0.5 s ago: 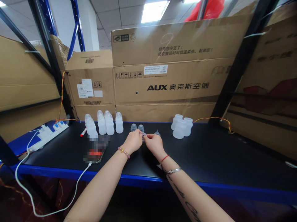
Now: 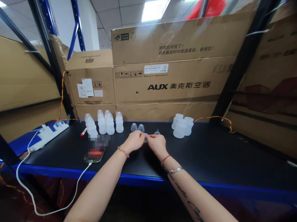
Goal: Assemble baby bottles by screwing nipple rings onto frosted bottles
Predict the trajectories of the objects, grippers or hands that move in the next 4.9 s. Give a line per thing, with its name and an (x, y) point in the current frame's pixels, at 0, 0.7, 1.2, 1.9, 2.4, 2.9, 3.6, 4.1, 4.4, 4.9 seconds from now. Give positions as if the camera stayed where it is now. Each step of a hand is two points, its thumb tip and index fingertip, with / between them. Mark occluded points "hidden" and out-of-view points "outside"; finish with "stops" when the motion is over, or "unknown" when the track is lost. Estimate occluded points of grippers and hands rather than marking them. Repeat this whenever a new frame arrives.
left hand: (144, 135)/(145, 139) (143, 137)/(144, 136) (141, 132)/(140, 132) (141, 136)/(142, 135) (141, 135)/(144, 133) (141, 133)/(138, 131) (141, 132)/(142, 134) (144, 132)/(144, 137) (143, 133)/(143, 138) (144, 136)/(148, 139)
right hand: (146, 136)/(145, 139) (145, 135)/(144, 141) (142, 133)/(143, 136) (146, 137)/(144, 143) (143, 135)/(143, 141) (141, 132)/(143, 139) (145, 134)/(144, 140) (143, 134)/(145, 139) (143, 135)/(144, 140) (146, 136)/(146, 141)

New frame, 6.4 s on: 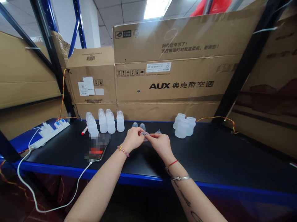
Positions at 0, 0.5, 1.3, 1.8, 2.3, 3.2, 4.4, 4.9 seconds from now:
nipple ring with clear teat: (145, 136) (146, 134) (144, 133) (145, 134) (146, 136) (146, 135) (141, 124) (144, 129)
frosted baby bottle: (182, 129) (182, 129) (182, 129) (182, 129) (179, 127) (172, 124) (142, 135) (144, 139)
left hand: (143, 135)/(145, 135) (145, 136)/(148, 132) (142, 132)/(146, 133) (142, 133)/(145, 134) (143, 134)/(145, 135) (143, 134)/(146, 135) (138, 120)/(139, 120) (149, 130)/(147, 122)
right hand: (145, 135)/(146, 137) (148, 135)/(146, 138) (143, 134)/(144, 136) (169, 133)/(191, 133) (171, 127)/(186, 125) (165, 120)/(182, 119) (135, 135)/(139, 133) (137, 137)/(138, 131)

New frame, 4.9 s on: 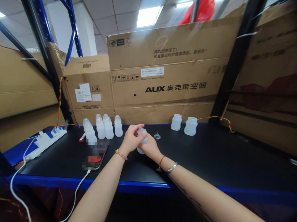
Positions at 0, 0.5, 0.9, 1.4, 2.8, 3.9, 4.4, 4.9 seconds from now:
left hand: (147, 134)/(145, 126) (148, 134)/(147, 128) (145, 131)/(147, 127) (146, 133)/(146, 127) (147, 136)/(146, 126) (141, 133)/(137, 118) (143, 133)/(140, 120) (143, 134)/(140, 120)
right hand: (135, 142)/(136, 135) (135, 146)/(136, 140) stops

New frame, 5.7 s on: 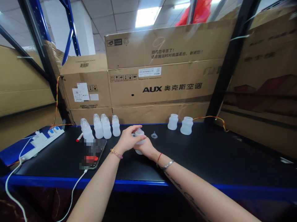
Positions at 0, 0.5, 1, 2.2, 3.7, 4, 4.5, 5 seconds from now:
nipple ring with clear teat: (139, 133) (139, 133) (140, 133) (140, 135) (125, 117) hidden hidden hidden
frosted baby bottle: (139, 144) (139, 144) (140, 143) (140, 144) (127, 125) (128, 122) (127, 119) hidden
clear dome bottle cap: hidden hidden (137, 126) (140, 129) (124, 113) (127, 111) (127, 111) hidden
left hand: (145, 137)/(142, 126) (137, 126)/(136, 122) (140, 127)/(139, 123) (145, 132)/(146, 124) (129, 117)/(121, 109) (130, 117)/(123, 107) (128, 117)/(124, 105) unknown

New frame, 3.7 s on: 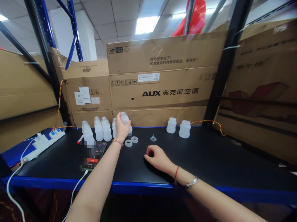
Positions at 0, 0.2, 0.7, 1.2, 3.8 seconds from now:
frosted baby bottle: (185, 129) (185, 129) (185, 129) (185, 129) (185, 138)
right hand: (146, 155)/(148, 157) (146, 156)/(149, 159) (147, 156)/(150, 159) (148, 158)/(150, 161) (179, 141)/(182, 139)

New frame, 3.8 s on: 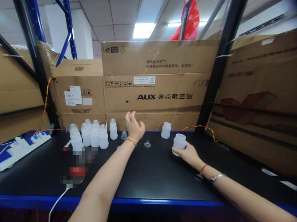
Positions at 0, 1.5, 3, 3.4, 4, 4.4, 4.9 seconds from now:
frosted baby bottle: (179, 144) (173, 149) (166, 156) stops
frosted baby bottle: (166, 130) (159, 144) stops
translucent screw ring: (127, 146) (127, 146) hidden hidden (129, 153) (131, 158) (133, 164)
left hand: (140, 123)/(134, 112) (161, 153)/(150, 137) (131, 147)/(129, 143) (143, 148)/(143, 145) (128, 143)/(131, 154) (132, 151)/(132, 159) (144, 143)/(142, 138)
right hand: (173, 147)/(176, 145) (167, 155)/(169, 148) (162, 166)/(175, 163) (174, 189)/(174, 186) (133, 153)/(127, 159) (134, 151)/(129, 159) (137, 156)/(133, 167)

